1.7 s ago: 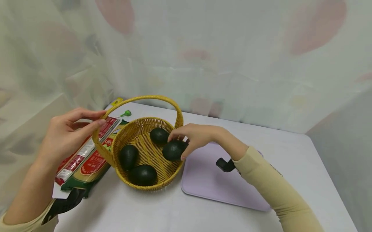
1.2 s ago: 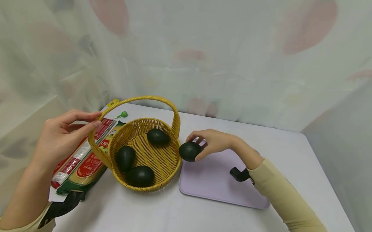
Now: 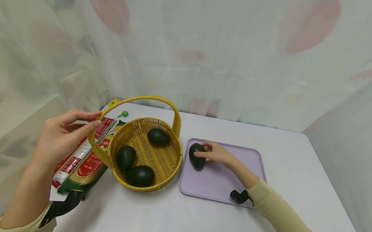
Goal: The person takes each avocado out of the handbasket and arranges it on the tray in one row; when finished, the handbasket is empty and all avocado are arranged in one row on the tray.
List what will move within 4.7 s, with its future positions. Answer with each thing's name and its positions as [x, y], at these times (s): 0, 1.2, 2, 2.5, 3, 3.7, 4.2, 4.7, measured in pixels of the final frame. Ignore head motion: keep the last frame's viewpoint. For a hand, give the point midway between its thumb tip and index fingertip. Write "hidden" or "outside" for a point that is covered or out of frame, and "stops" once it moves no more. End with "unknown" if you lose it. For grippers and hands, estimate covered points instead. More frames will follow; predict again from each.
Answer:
right hand: [194, 152] [192, 151] [194, 149] [196, 145] [187, 142] [164, 146] [148, 153] [138, 163]

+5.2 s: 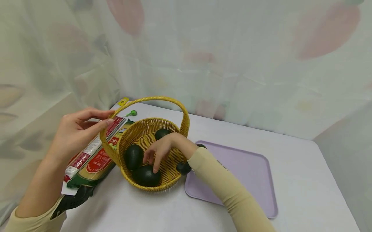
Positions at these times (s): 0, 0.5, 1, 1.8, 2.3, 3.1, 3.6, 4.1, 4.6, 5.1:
dark green avocado: [147, 176] [147, 176] [147, 176] [158, 162] [174, 158] [206, 156] [219, 161] [219, 162] [216, 160] [217, 160]
right hand: [144, 168] [141, 175] [142, 174] [152, 164] [169, 159] [202, 156] [214, 161] [215, 160] [213, 154] [213, 152]

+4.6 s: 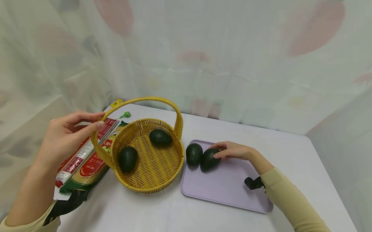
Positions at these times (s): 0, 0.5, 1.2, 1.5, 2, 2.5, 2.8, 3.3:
right hand: [208, 153] [208, 151] [207, 149] [208, 144] [202, 135] [183, 137] [169, 139] [147, 141]

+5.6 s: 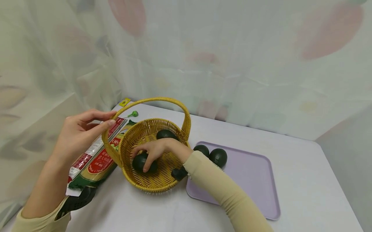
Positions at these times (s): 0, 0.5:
dark green avocado: [145, 163] [152, 160]
right hand: [133, 165] [140, 161]

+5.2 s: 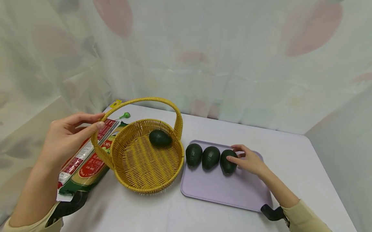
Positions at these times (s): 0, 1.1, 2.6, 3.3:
right hand: [226, 153] [205, 142] [150, 141] [147, 136]

